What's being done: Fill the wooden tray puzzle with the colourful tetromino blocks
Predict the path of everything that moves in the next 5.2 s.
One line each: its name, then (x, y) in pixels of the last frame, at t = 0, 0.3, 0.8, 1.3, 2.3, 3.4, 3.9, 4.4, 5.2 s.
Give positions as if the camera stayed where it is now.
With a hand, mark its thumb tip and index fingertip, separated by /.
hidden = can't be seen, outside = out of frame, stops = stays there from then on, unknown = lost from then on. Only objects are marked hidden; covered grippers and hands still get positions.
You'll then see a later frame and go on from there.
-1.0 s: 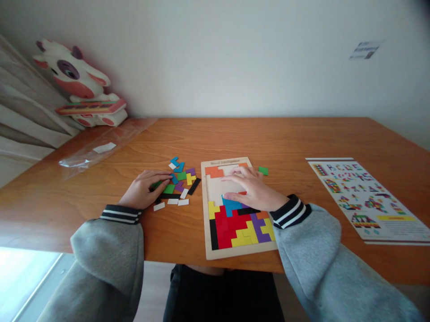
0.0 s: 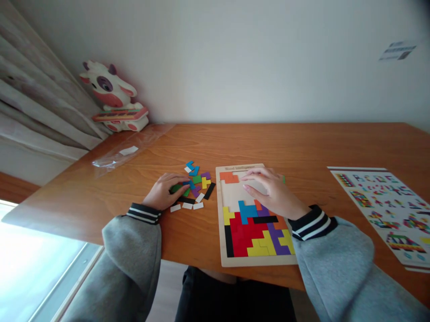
green square block: (185, 192) (185, 192) (188, 190) (215, 197) (232, 207) stops
green square block: (283, 179) hidden hidden hidden hidden (275, 176) (250, 189) (247, 198) (247, 200)
left hand: (189, 187)/(191, 181) (189, 195)/(191, 183) (189, 194)/(189, 184) (218, 194)/(216, 193) (203, 197)/(210, 194) (179, 206)/(179, 197) (179, 204)/(181, 197) (180, 203)/(184, 196) (181, 203)/(185, 197)
right hand: (246, 187)/(242, 182) (248, 184)/(243, 180) (249, 183)/(244, 179) (249, 183)/(244, 178) (259, 175)/(254, 173) (274, 175)/(274, 175) (252, 189)/(249, 186) (247, 195)/(242, 195) (246, 201)/(244, 196)

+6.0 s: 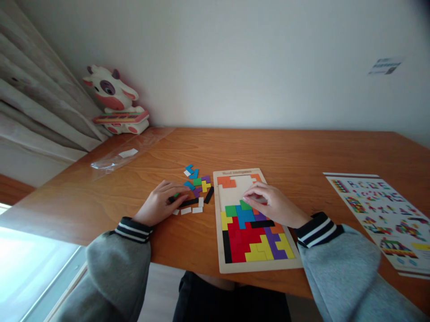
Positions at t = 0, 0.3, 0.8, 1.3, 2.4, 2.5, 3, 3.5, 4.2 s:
yellow T-shaped block: (205, 186) (205, 186) (209, 189) (212, 188) (226, 200) stops
left hand: (187, 196)/(191, 193) (203, 192)/(205, 185) (208, 195)/(209, 185) (210, 194)/(211, 184) (206, 201)/(213, 195) (193, 201)/(198, 192) (188, 205)/(195, 197) (204, 211)/(210, 207) (204, 190)/(204, 182)
right hand: (245, 199)/(242, 200) (245, 199)/(243, 200) (245, 198)/(243, 198) (245, 197)/(242, 197) (246, 198)/(243, 198) (246, 198)/(243, 197) (250, 192)/(247, 193) (259, 179)/(257, 177) (273, 169)/(270, 168)

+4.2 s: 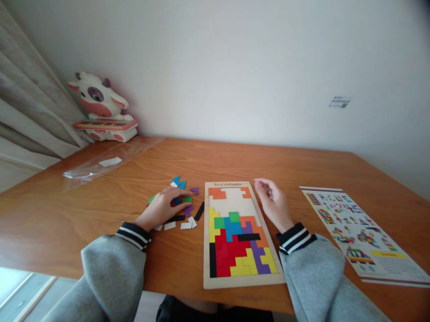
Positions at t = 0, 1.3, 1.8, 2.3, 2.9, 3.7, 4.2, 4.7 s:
purple T-shaped block: (195, 191) (195, 191) (195, 191) (194, 190) (209, 197) (220, 204) (215, 202) (214, 199)
left hand: (191, 203)/(191, 195) (178, 194)/(185, 189) (186, 191)/(188, 186) (197, 192)/(201, 188) (211, 198)/(209, 195) (218, 212)/(222, 209) (211, 205)/(214, 205) (212, 209)/(215, 202)
right hand: (256, 183)/(254, 182) (248, 191)/(246, 191) (247, 192)/(245, 191) (247, 192)/(245, 192) (246, 192)/(244, 192) (240, 203)/(232, 200) (230, 215)/(218, 207) (232, 211)/(223, 206)

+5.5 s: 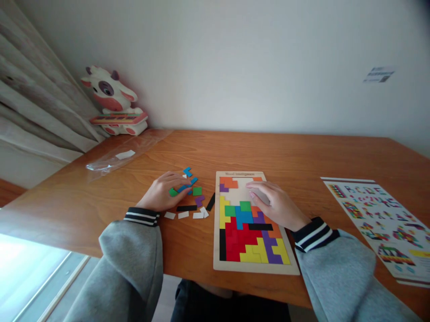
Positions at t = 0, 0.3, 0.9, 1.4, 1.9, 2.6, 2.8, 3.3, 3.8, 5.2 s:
purple T-shaped block: (200, 200) (200, 200) (200, 200) (200, 200) (200, 200) (206, 201) (205, 201) (221, 183) (227, 190) (227, 198)
left hand: (190, 190)/(192, 185) (201, 206)/(204, 198) (180, 197)/(181, 186) (184, 195)/(187, 190) (200, 203)/(203, 197) (205, 207)/(207, 200) (205, 202)/(205, 199) (221, 185)/(221, 182) (224, 191)/(226, 186) (218, 203)/(235, 196)

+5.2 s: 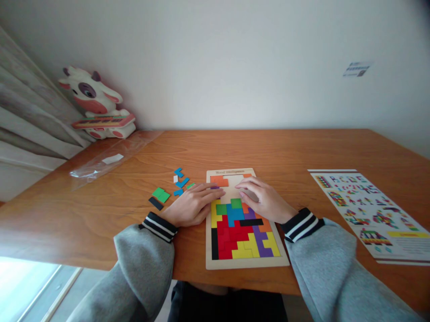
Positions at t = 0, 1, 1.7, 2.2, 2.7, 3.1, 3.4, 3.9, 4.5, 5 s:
blue L-shaped block: (179, 192) (179, 192) (179, 192) (179, 192) (179, 192) (184, 189) (202, 169) (235, 183) (249, 178) (235, 195)
left hand: (209, 202)/(226, 193) (204, 194)/(215, 186) (181, 213)/(176, 178) (175, 194)/(182, 182) (172, 196)/(183, 194) (178, 194)/(186, 188) (202, 175)/(205, 172) (231, 191)/(233, 190) (229, 191)/(233, 178) (235, 200)/(238, 198)
right hand: (242, 194)/(235, 190) (246, 189)/(239, 186) (254, 184)/(244, 177) (252, 183)/(251, 173) (255, 179)/(256, 171) (258, 172)/(257, 168) (253, 168)/(251, 167) (235, 191)/(237, 192) (248, 183)/(254, 187) (236, 200)/(243, 196)

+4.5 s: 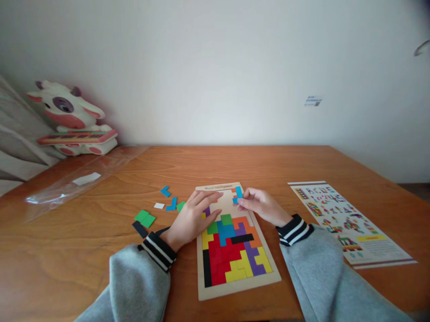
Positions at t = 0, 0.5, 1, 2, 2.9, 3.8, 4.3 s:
blue L-shaped block: (239, 195) (226, 214) (234, 210) (246, 214) stops
blue L-shaped block: (173, 206) (173, 206) (173, 206) (173, 206) (173, 206) (173, 206) (173, 196)
left hand: (220, 210)/(223, 196) (226, 220)/(229, 217) (231, 223)/(229, 217) (231, 232)/(234, 227) (228, 228)/(232, 223) (177, 206)/(179, 197) (175, 192)/(175, 194)
right hand: (237, 201)/(244, 203) (227, 219)/(234, 214) (236, 205)/(234, 204) (242, 209)/(246, 209) (243, 203)/(246, 208) (245, 201)/(244, 202) (245, 201)/(244, 202)

